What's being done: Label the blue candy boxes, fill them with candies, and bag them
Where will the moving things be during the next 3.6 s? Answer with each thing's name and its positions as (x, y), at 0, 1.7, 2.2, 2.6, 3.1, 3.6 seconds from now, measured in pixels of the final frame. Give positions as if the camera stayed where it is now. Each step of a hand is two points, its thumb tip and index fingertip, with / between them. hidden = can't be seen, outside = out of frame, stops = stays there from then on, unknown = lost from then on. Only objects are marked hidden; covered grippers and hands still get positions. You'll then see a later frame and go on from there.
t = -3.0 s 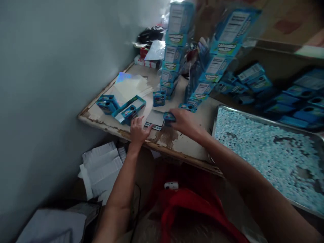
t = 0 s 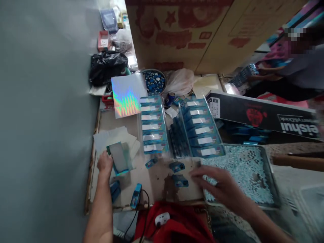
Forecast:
handful of blue plastic caps: hidden (128, 82) (151, 142) (176, 206) (173, 187) hidden
left hand: (112, 155)/(109, 153) (129, 75)/(129, 78) unknown

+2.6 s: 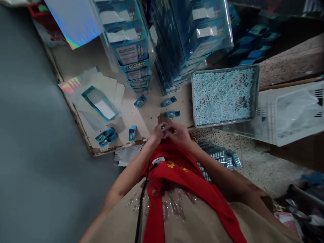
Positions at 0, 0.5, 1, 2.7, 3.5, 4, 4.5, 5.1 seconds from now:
small blue candy box: (140, 101) (140, 101) (140, 101) (144, 102) (144, 108) stops
small blue candy box: (133, 134) (133, 134) (133, 134) (133, 134) hidden hidden hidden (129, 143)
handful of blue plastic caps: (164, 130) (160, 117) hidden hidden hidden (128, 137) (133, 149) (124, 156)
right hand: (168, 130)/(165, 130) (178, 114)/(179, 113) (166, 112)/(166, 108) (147, 101)/(147, 100) (149, 105)/(149, 101) (127, 132)/(126, 133) (135, 143)/(130, 142) (138, 131)/(137, 131)

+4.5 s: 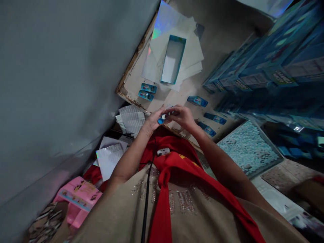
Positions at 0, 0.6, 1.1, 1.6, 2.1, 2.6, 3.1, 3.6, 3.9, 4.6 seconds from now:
handful of blue plastic caps: (161, 119) (148, 116) (149, 113) (150, 116) hidden hidden hidden hidden hidden hidden
left hand: (165, 105)/(169, 109) (148, 104)/(152, 105) (138, 100)/(151, 98) (146, 103)/(153, 105) (148, 93)/(139, 95) (139, 88)/(135, 92) (129, 101)/(144, 94) (144, 87)/(142, 85) (144, 85)/(142, 83) (162, 95)/(163, 94)
right hand: (168, 117)/(165, 112) (174, 110)/(173, 109) (165, 107)/(165, 106) (157, 108)/(154, 107) (156, 87)/(154, 86) (154, 87)/(155, 82) (144, 113)/(141, 114) (151, 94)/(149, 93) (149, 93)/(148, 87) (163, 101)/(159, 92)

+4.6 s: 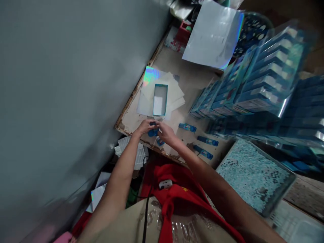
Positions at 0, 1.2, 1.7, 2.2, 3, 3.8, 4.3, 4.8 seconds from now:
white sticker label sheet: (133, 152) (133, 152) (140, 151) (133, 158) (151, 198) (173, 186) (167, 186) (166, 185)
left hand: (158, 127)/(159, 125) (144, 160)/(140, 161) (134, 154)/(127, 154) (126, 166)/(125, 167) (151, 213)/(135, 228) (173, 182)/(171, 180) (173, 179)/(170, 178) (174, 178)/(171, 177)
right hand: (159, 132)/(155, 125) (168, 160)/(168, 156) (171, 159)/(171, 157) (172, 157)/(172, 154) (164, 202)/(156, 178) (177, 182)/(177, 178) (175, 177)/(170, 173) (175, 175)/(174, 172)

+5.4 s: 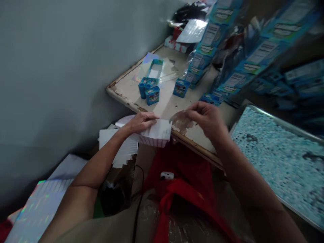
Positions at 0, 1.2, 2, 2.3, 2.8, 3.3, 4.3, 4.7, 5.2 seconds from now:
small blue candy box: hidden (205, 104) (208, 111) (208, 111) (208, 111) (206, 112) (215, 111) stops
white sticker label sheet: (151, 131) (175, 113) (186, 132) (187, 130) (188, 132) (188, 133) (181, 135) (179, 136) (175, 123)
small holographic label strip: (177, 117) (261, 108) (211, 106) (208, 106) (205, 108) (204, 110) (207, 108) stops
small holographic label strip: hidden hidden hidden hidden hidden hidden hidden (193, 115) (211, 120)
left hand: (156, 121)/(158, 123) (207, 115)/(206, 112) (206, 111)/(196, 116) (208, 109)/(197, 117) (202, 111)/(197, 117) (201, 112)/(197, 119) (191, 119)/(190, 119) (190, 117)/(188, 118) (187, 108)/(187, 112)
right hand: (183, 115)/(186, 117) (268, 106)/(268, 111) (210, 102)/(219, 103) (208, 105)/(213, 106) (206, 106)/(210, 108) (205, 108)/(212, 105) (197, 118)/(193, 116) (197, 122)/(191, 121) (218, 116)/(220, 119)

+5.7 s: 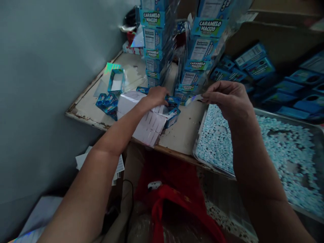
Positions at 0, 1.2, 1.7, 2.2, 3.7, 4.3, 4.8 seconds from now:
small blue candy box: (172, 103) (153, 119) (158, 122) stops
white sticker label sheet: (143, 120) (130, 136) (127, 139) (134, 154) (134, 144) (136, 138) (139, 140)
small holographic label strip: (194, 99) (169, 139) (157, 134) (147, 120) (148, 115) (152, 118) (154, 117)
left hand: (166, 105)/(169, 99) (162, 126)/(150, 123) (145, 122)/(142, 118) (144, 123)/(141, 125) (145, 118)/(143, 119) (145, 117)/(143, 120) (149, 118)/(146, 121)
right hand: (203, 96)/(207, 96) (175, 134)/(180, 130) (162, 128)/(166, 126) (148, 117)/(156, 117) (151, 113)/(155, 115) (159, 116)/(159, 118) (161, 117)/(162, 118)

